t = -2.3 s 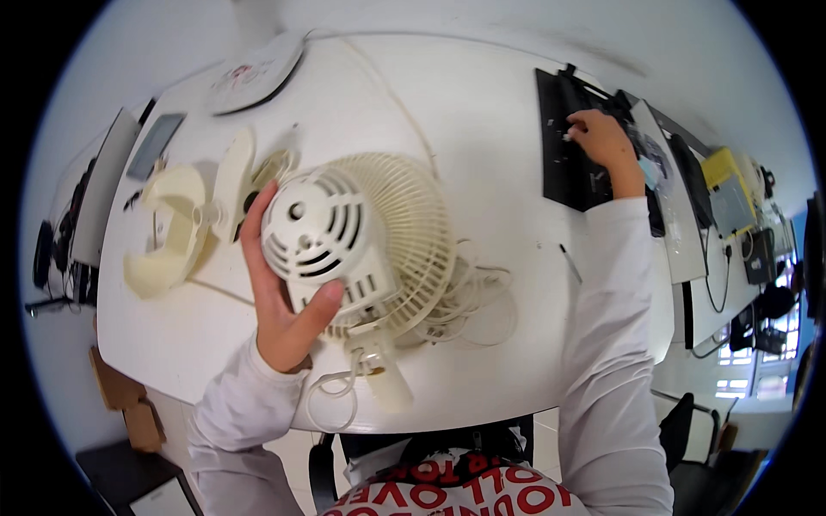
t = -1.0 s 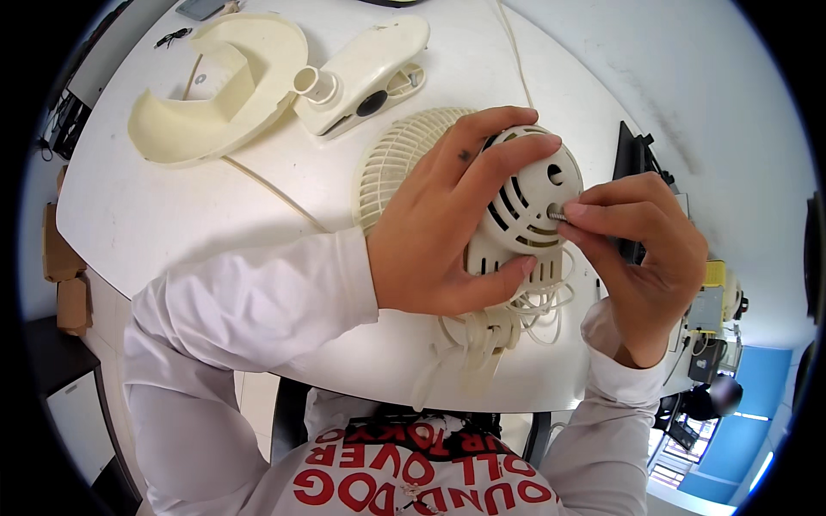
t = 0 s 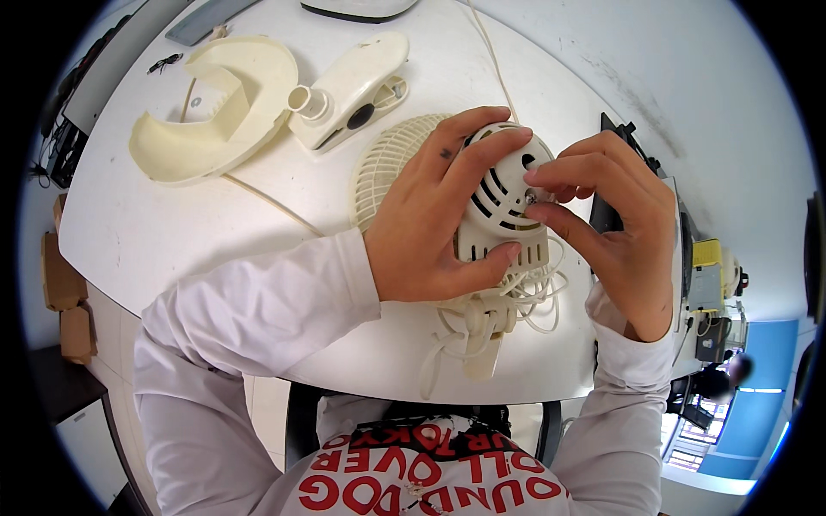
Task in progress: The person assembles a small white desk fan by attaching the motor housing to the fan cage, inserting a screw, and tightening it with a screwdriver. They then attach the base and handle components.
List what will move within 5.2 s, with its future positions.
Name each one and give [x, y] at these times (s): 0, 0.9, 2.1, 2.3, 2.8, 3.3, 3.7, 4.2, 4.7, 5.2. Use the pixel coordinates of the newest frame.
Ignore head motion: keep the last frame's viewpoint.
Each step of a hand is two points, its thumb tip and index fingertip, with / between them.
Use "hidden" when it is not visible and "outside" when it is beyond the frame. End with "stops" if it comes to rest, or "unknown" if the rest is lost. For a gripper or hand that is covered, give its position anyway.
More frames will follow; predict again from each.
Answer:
small white desk fan: [475, 209] [494, 220] [501, 218] [501, 219] [497, 225] [494, 223] [491, 223] [491, 224] hidden hidden
small metal screw: [530, 197] hidden [512, 157] [510, 163] hidden hidden hidden [502, 178] stops
left hand: [505, 244]/[525, 135] [491, 265]/[492, 110] [497, 264]/[502, 104] [489, 265]/[508, 104] [487, 272]/[503, 109] stops
right hand: [535, 216]/[544, 190] [552, 189]/[556, 183] [547, 176]/[556, 163] [547, 178]/[556, 171] [544, 193]/[550, 176] [555, 214]/[555, 183] [544, 200]/[547, 183] [546, 190]/[554, 180] [539, 189]/[550, 176] [535, 203]/[540, 188]

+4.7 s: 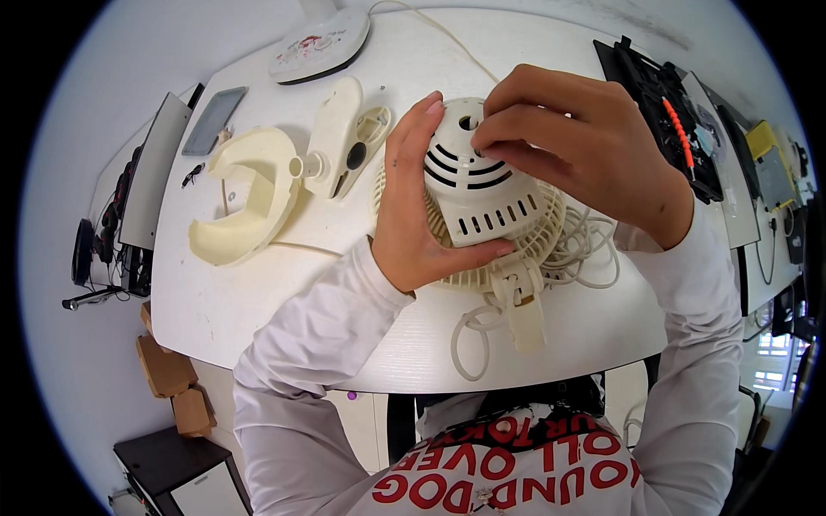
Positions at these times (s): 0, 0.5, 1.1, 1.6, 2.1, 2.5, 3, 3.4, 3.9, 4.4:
black and yellow screwdriver: hidden hidden hidden hidden hidden hidden [679, 273] [674, 270] [775, 224] [714, 99]
right hand: [504, 152]/[497, 136] [505, 167]/[493, 153] [496, 147]/[500, 141] [504, 157]/[497, 148] [505, 164]/[503, 152] [526, 173]/[497, 134] [687, 264]/[684, 224] [686, 319]/[698, 297] unknown

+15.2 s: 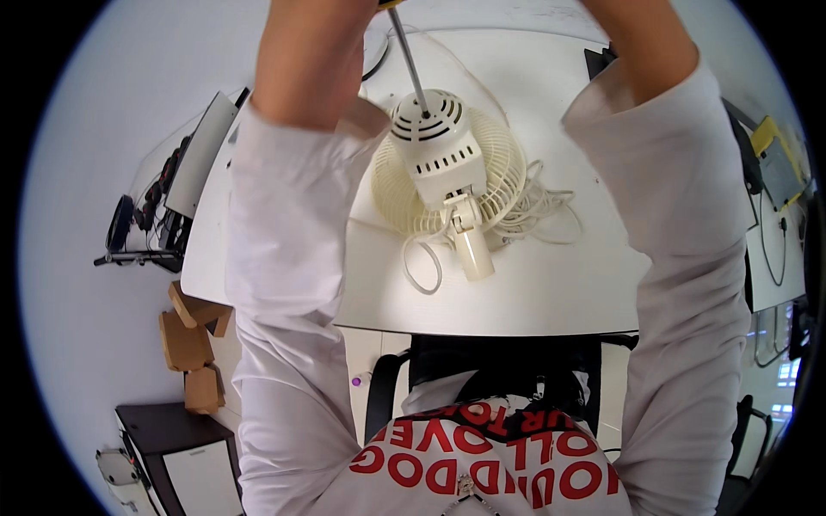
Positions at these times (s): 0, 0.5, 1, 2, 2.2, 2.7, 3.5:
black and yellow screwdriver: [398, 26] [406, 44] [431, 63] [399, 18] [416, 24] stops

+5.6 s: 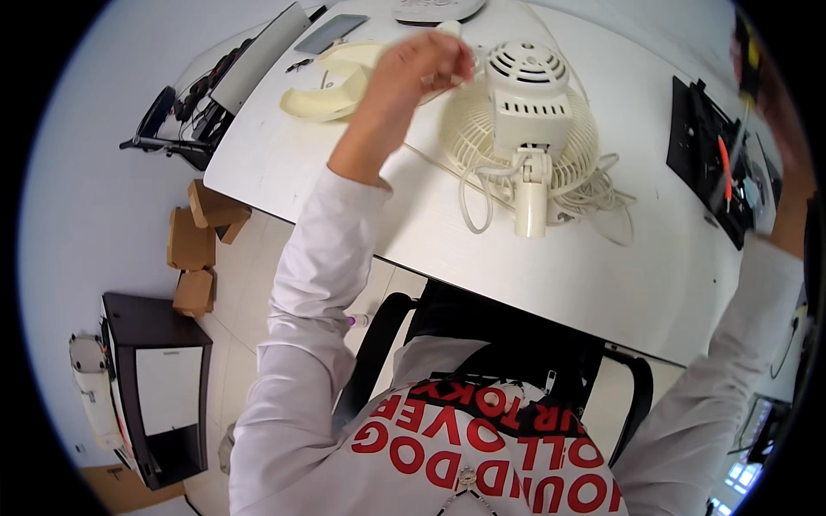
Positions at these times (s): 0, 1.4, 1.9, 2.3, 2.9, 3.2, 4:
small white desk fan: [525, 124] [520, 112] [530, 111] [571, 89] [588, 88] [556, 80] [531, 75]
black and yellow screwdriver: [747, 110] [680, 220] stops
left hand: [449, 44]/[463, 60] [501, 192]/[499, 148] [534, 231]/[516, 150] [557, 252]/[552, 177] [563, 248]/[563, 159] [551, 252]/[513, 143] [560, 250]/[484, 137]

